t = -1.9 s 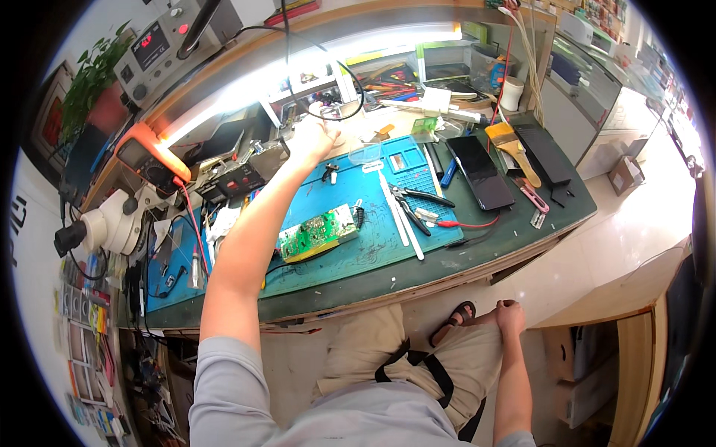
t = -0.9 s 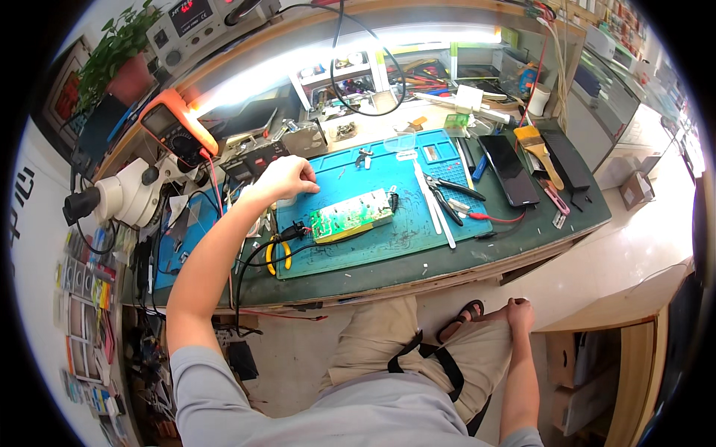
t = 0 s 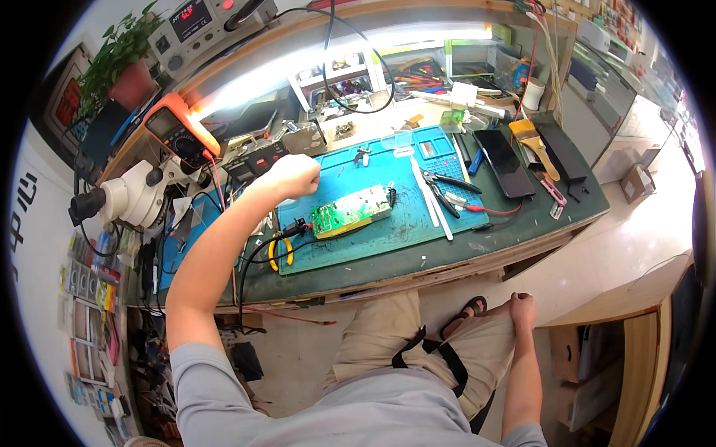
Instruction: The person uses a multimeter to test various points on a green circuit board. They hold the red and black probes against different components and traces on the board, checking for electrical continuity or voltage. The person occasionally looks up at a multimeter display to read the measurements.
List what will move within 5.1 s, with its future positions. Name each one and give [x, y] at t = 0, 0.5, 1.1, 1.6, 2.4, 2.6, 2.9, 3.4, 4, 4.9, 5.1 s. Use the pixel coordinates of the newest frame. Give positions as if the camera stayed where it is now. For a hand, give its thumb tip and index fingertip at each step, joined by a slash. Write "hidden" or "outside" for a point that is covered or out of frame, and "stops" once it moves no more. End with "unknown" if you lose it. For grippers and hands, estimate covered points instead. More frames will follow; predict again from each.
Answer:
left hand: [308, 186]/[306, 185] [313, 165]/[315, 159] [323, 156]/[324, 151] [303, 154]/[303, 154] [274, 294]/[279, 268] [281, 281]/[283, 258] [279, 279]/[272, 259] [281, 281]/[266, 263] [277, 282]/[261, 264] [272, 277]/[257, 258] [271, 276]/[257, 258]
right hand: [515, 294]/[517, 297] [515, 294]/[517, 297] [515, 295]/[516, 298] [515, 295]/[517, 298] [519, 293]/[518, 284] [517, 293]/[517, 282] [512, 288]/[511, 278] [516, 361]/[520, 362] [448, 412]/[449, 414] [439, 430]/[440, 428] [439, 431]/[440, 429]

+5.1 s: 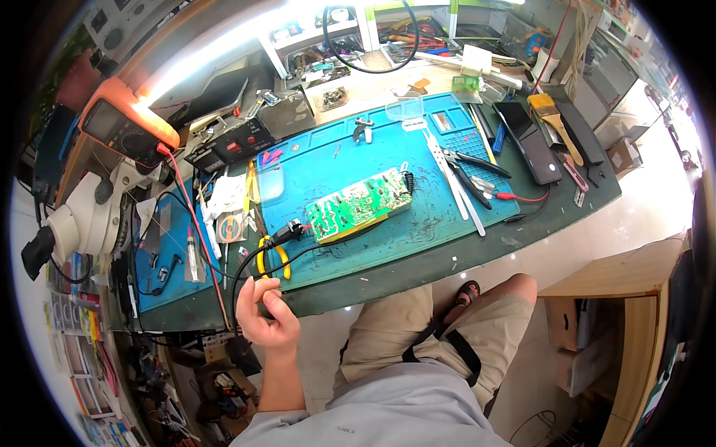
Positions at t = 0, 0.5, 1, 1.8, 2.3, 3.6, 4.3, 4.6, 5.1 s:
left hand: [266, 293]/[246, 275] [260, 289]/[250, 274] [257, 290]/[261, 271] [256, 286]/[256, 266] [265, 274]/[257, 250] [292, 264]/[278, 242] [218, 301]/[205, 291] [277, 355]/[266, 350] [280, 321]/[273, 314]
right hand: [452, 411]/[452, 408] [463, 414]/[462, 410] [568, 319]/[567, 301] [584, 441]/[603, 397] [589, 418]/[603, 389] [462, 213]/[456, 198] [479, 206]/[470, 190] [491, 205]/[481, 193] [411, 314]/[393, 307]

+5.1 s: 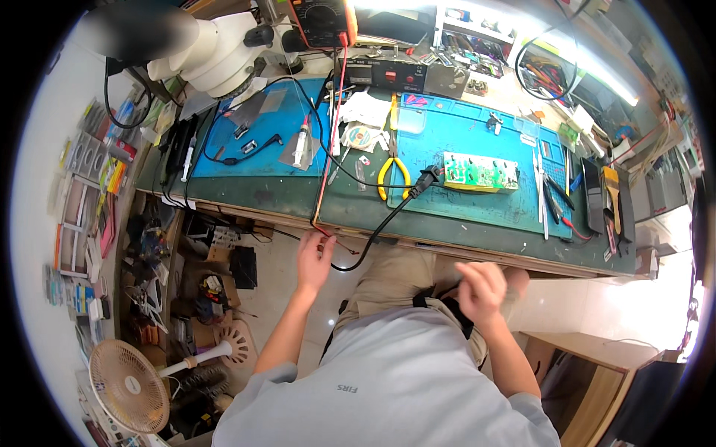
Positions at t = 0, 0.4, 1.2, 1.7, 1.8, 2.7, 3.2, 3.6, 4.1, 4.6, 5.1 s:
red multimeter probe: [345, 247] [345, 265] [520, 303] [431, 286] [413, 283] [382, 244] [389, 241] [389, 240] [390, 239] [394, 237] [420, 222]
black multimeter probe: hidden hidden hidden [474, 220] [482, 202] [522, 172] [516, 175] [517, 175] [514, 178] [514, 182] [510, 184]
left hand: [333, 241]/[327, 233] [322, 239]/[330, 243] [305, 233]/[311, 239] [448, 235]/[465, 217] [449, 216]/[461, 199] [451, 177]/[446, 166] [451, 177]/[449, 171] [455, 178]/[451, 170] [454, 179]/[450, 171] [454, 178]/[453, 174] [457, 177]/[457, 170]
right hand: [466, 277]/[459, 264] [368, 275]/[362, 261] [559, 310]/[560, 289] [467, 275]/[475, 233] [481, 247]/[483, 216] [510, 164]/[510, 170] [502, 167]/[504, 174] [503, 166]/[504, 173] [500, 169]/[503, 175] [502, 174]/[503, 178] [505, 172]/[502, 184]

